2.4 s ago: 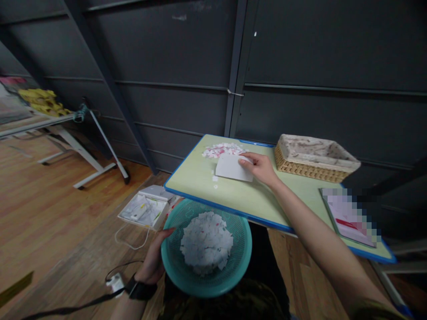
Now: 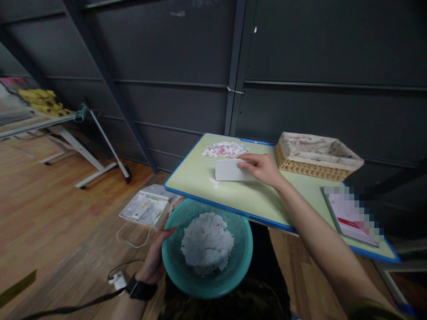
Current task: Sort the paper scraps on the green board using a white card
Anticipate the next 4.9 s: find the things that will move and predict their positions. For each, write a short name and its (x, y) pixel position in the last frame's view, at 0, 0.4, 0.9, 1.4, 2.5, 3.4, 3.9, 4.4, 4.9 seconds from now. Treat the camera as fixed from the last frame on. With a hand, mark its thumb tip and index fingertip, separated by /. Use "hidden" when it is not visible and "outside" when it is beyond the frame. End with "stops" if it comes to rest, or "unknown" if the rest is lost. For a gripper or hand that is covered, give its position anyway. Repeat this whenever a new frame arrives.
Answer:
white card: (233, 171) (233, 171) (229, 174) (223, 179) (237, 169) (237, 169) (238, 168) (237, 165) (250, 201)
small cluster of white paper scraps: (214, 182) (214, 184) (213, 190) (213, 193) (218, 180) stops
right hand: (240, 165)/(235, 160) (239, 165)/(234, 161) (236, 168)/(233, 165) (230, 174)/(231, 173) (243, 159)/(240, 157) (244, 159)/(241, 157) (245, 157)/(243, 156) (247, 155)/(246, 157) (225, 179)/(221, 178)

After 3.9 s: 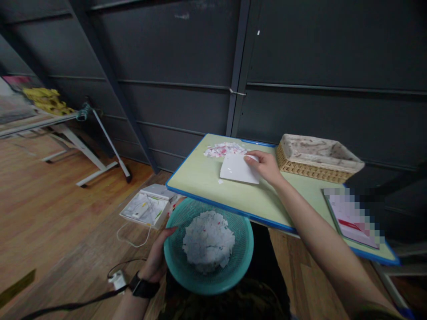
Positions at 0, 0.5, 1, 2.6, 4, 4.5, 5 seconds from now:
white card: (240, 169) (239, 166) (251, 202) (261, 203) (267, 204) (274, 195) (282, 197)
small cluster of white paper scraps: (221, 181) (221, 181) (223, 179) (233, 181) (243, 184) stops
left hand: (181, 227)/(185, 217) (182, 228)/(185, 217) (183, 228)/(190, 223) (182, 230)/(187, 228) unknown
right hand: (247, 158)/(244, 157) (249, 156)/(248, 158) (226, 179)/(223, 178) (234, 180)/(239, 180) (242, 176)/(248, 181) (277, 163)/(278, 175) (292, 186)/(297, 190)

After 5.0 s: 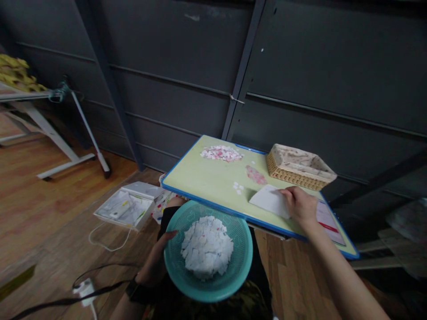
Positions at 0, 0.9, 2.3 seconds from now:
white card: (272, 201) (232, 204) (225, 166)
left hand: (181, 233)/(184, 230) (184, 230)/(189, 232) (184, 244)/(189, 240)
right hand: (281, 191)/(284, 195) (249, 220)/(239, 211) (224, 174)/(222, 169)

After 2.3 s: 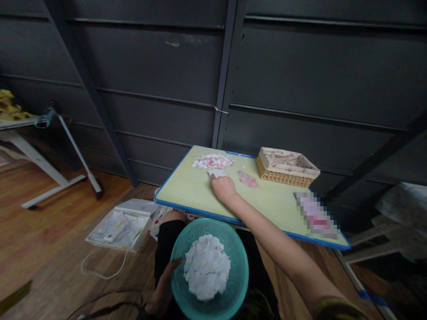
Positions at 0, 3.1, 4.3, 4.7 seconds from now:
white card: (217, 174) (243, 150) (239, 165) (235, 183)
teal colander of white paper scraps: (209, 269) hidden hidden (209, 258)
right hand: (216, 182)/(214, 178) (244, 148)/(243, 145) (244, 163)/(240, 161) (244, 189)/(238, 182)

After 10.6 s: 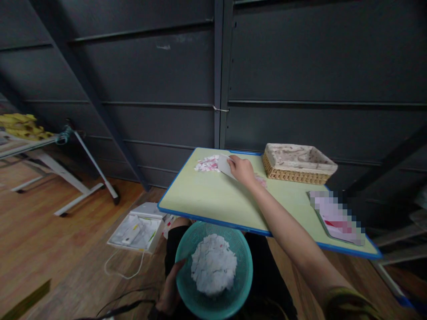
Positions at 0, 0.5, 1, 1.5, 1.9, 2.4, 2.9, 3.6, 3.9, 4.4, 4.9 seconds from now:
white card: (226, 165) (231, 166) (233, 168) (235, 167) (237, 169) (238, 168) (236, 169) (239, 169) (242, 169) (238, 170) (237, 172)
teal colander of white paper scraps: (214, 269) (234, 270) (248, 279) (246, 275) (245, 274) (240, 270) (233, 267) (225, 263) stops
left hand: (188, 262)/(193, 257) (205, 256)/(213, 253) (217, 263)/(223, 260) (216, 259)/(225, 257) (216, 258)/(223, 255) (214, 258)/(221, 255) (208, 257)/(215, 253) (201, 255)/(207, 249) stops
right hand: (230, 161)/(229, 159) (234, 158)/(233, 157) (236, 160)/(235, 161) (238, 159)/(238, 161) (240, 160)/(239, 162) (242, 159)/(242, 160) (241, 158)/(240, 158) (243, 158)/(242, 157) (246, 159)/(245, 156) (241, 160)/(239, 159) (240, 162)/(238, 161)

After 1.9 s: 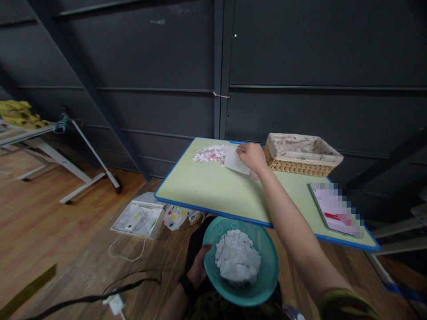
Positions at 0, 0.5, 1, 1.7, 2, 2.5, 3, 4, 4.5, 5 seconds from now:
white card: (236, 160) (238, 158) (236, 159) (239, 160) (241, 159) (237, 160) (236, 163) (231, 186) (234, 188) (239, 179)
teal colander of white paper scraps: (240, 260) (236, 257) (229, 254) (222, 250) (223, 250) stops
left hand: (212, 245)/(220, 243) (211, 246)/(218, 243) (205, 244)/(212, 241) (198, 242)/(205, 237) (199, 242)/(205, 236) (199, 243)/(205, 237) stops
right hand: (240, 150)/(239, 152) (242, 149)/(242, 151) (241, 149)/(240, 148) (243, 148)/(242, 148) (246, 149)/(245, 146) (241, 151)/(239, 150) (239, 153)/(238, 152) (223, 172)/(222, 172) (223, 172)/(221, 172) (230, 163)/(229, 166)

